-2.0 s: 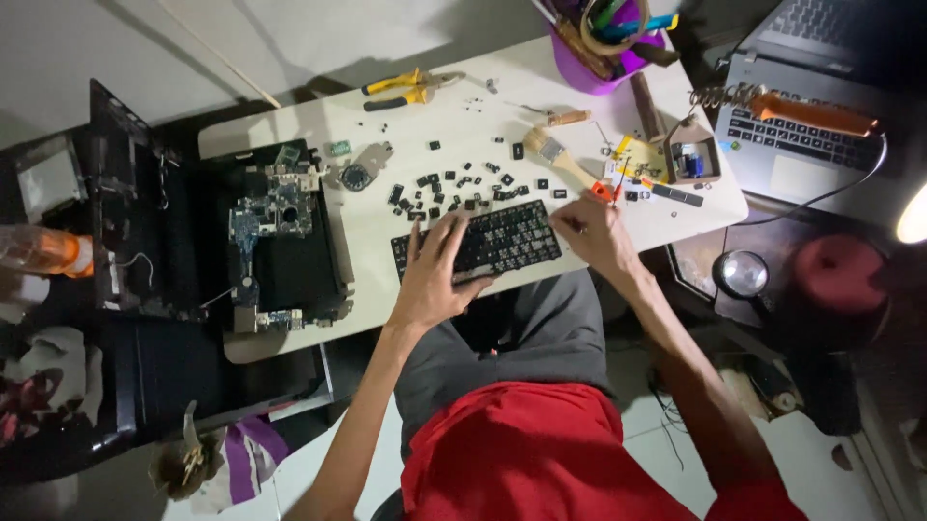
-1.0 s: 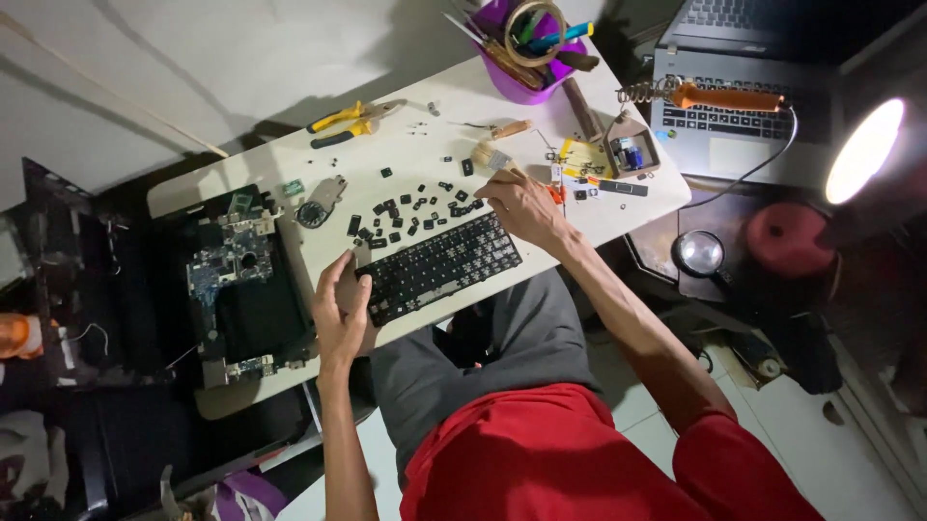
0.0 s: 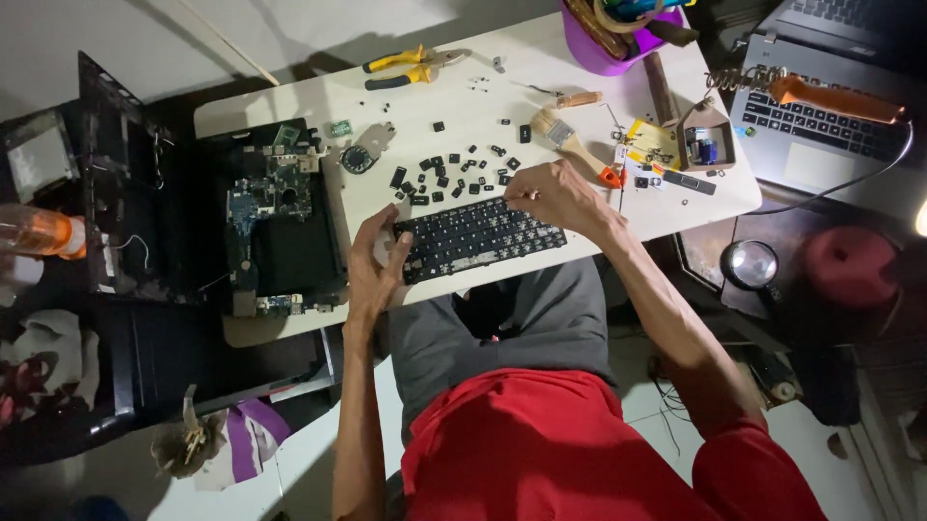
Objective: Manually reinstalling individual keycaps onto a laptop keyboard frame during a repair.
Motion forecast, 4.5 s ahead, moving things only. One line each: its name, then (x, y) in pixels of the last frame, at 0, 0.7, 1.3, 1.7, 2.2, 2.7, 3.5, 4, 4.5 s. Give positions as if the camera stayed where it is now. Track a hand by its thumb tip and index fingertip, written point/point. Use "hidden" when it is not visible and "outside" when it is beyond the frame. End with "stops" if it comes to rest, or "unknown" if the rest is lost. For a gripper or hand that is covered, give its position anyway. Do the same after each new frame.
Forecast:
left hand: (410, 234)/(393, 206) (415, 237)/(395, 207) (508, 272)/(481, 202) (502, 270)/(481, 201) (505, 271)/(481, 199) (503, 272)/(479, 197) (502, 271)/(493, 220) (502, 268)/(501, 222) (499, 264)/(505, 218)

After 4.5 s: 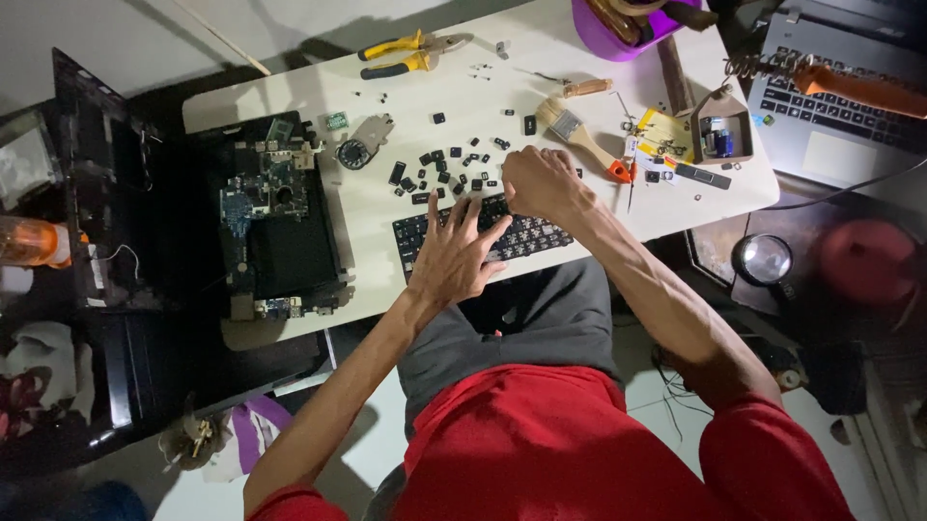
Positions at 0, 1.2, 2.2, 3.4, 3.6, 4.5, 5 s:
left hand: (505, 265)/(511, 217) (507, 264)/(510, 221) (508, 268)/(507, 222) (508, 265)/(506, 221) (506, 265)/(506, 221) (429, 241)/(403, 199) (415, 229)/(401, 199)
right hand: (510, 206)/(515, 194) (524, 210)/(525, 216) (518, 221)/(522, 214) (511, 210)/(514, 192) (513, 213)/(515, 195) (550, 201)/(556, 192) (555, 202)/(558, 195)

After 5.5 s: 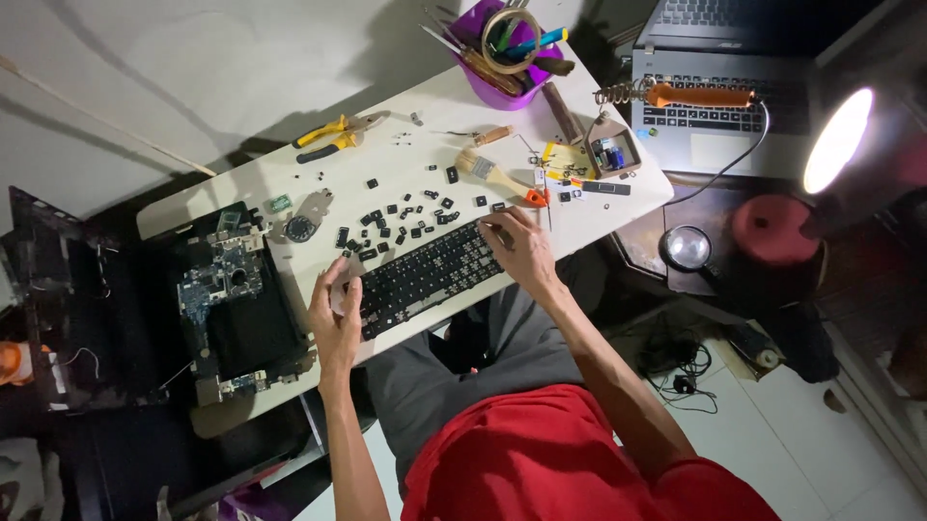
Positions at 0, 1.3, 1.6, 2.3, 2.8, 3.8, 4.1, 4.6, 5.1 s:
small metal tweezers: (500, 233) (498, 234) (498, 235) (497, 233) (495, 232) (454, 212) (454, 212) (487, 215) (475, 218)
left hand: (359, 280)/(346, 259) (344, 277)/(338, 257) (299, 284)/(306, 259) (287, 291)/(301, 262) (274, 296)/(297, 262) (291, 287)/(303, 262) (296, 282)/(308, 258) (309, 279)/(312, 262) (313, 284)/(312, 269)
right hand: (480, 227)/(482, 219) (481, 230)/(477, 223) (481, 228)/(477, 222) (478, 226)/(474, 219) (476, 227)/(472, 220) (442, 221)/(445, 210) (444, 214)/(445, 211) (466, 212)/(462, 205) (459, 223)/(457, 213)

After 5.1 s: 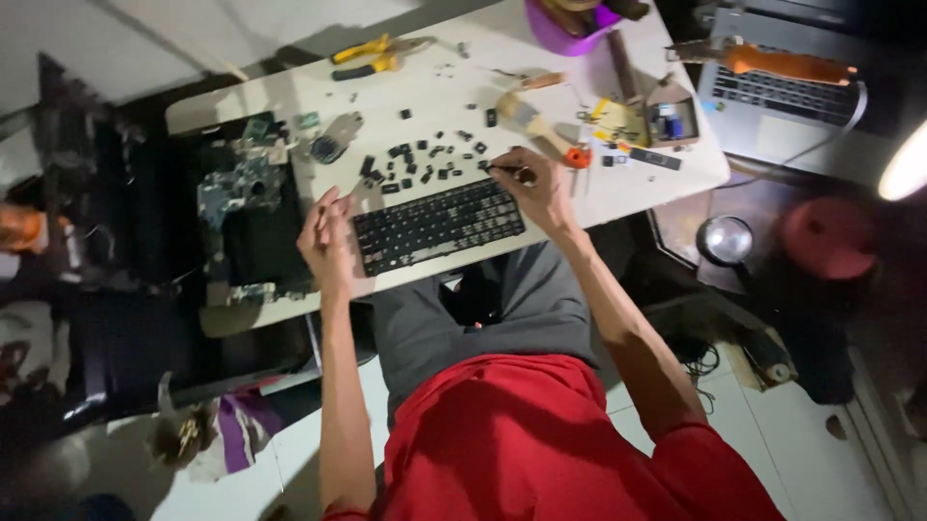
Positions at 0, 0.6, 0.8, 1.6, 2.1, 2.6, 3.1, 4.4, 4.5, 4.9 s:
small metal tweezers: (510, 171) (486, 217) (477, 225) (472, 231) (475, 231) (474, 230) (473, 229) hidden hidden (480, 212)
left hand: (333, 211)/(334, 196) (335, 206)/(338, 187) (333, 205)/(336, 186) (335, 206)/(336, 184) (340, 207)/(338, 186) (449, 264)/(437, 206) (455, 253)/(454, 232) (460, 250)/(456, 243) (458, 249)/(455, 243) (452, 262)/(450, 238)
right hand: (491, 174)/(492, 162) (462, 230)/(462, 220) (460, 234)/(453, 229) (459, 239)/(455, 234) (460, 238)/(456, 236) (461, 236)/(459, 233) (462, 235)/(463, 230) (475, 225)/(473, 218) (476, 223)/(475, 216) (470, 220)/(468, 216)

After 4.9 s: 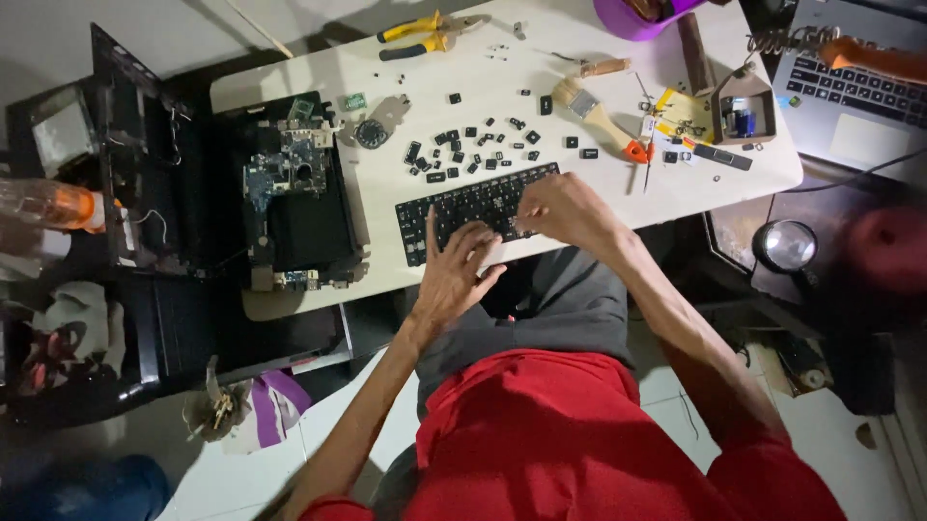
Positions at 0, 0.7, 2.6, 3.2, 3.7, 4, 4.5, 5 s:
small metal tweezers: (533, 211) (603, 219) (603, 159) (565, 161) stops
right hand: (523, 220)/(520, 215) (577, 213)/(580, 206) (586, 166)/(590, 155) (561, 171)/(557, 159) (551, 174)/(546, 166) (552, 171)/(551, 165) stops

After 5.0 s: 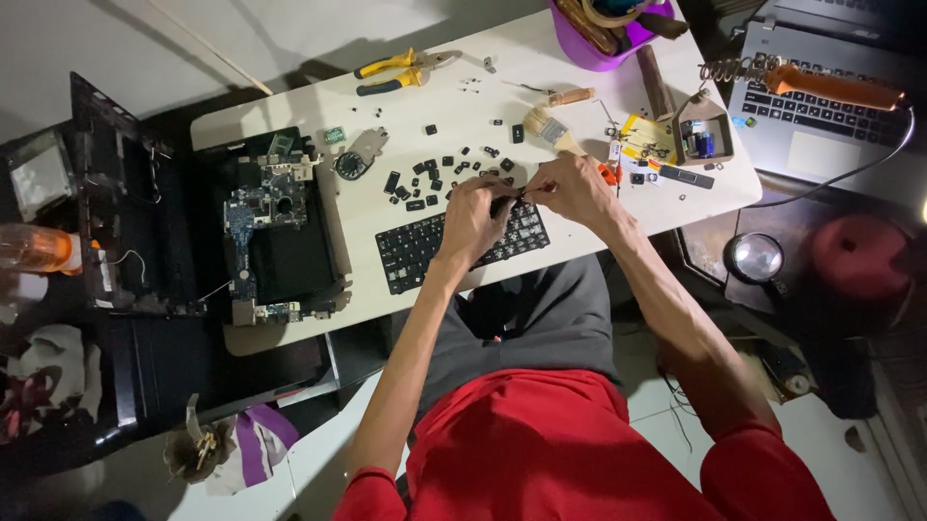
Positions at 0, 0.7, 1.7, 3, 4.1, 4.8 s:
left hand: (511, 200)/(516, 195) (517, 196)/(515, 187) (517, 196)/(515, 192) (437, 219)/(433, 225) (402, 257)/(410, 265) (412, 253)/(413, 271)
right hand: (530, 201)/(528, 188) (525, 201)/(533, 186) (528, 204)/(535, 186) (565, 226)/(567, 217) (595, 342)/(588, 348) (583, 340)/(573, 336)

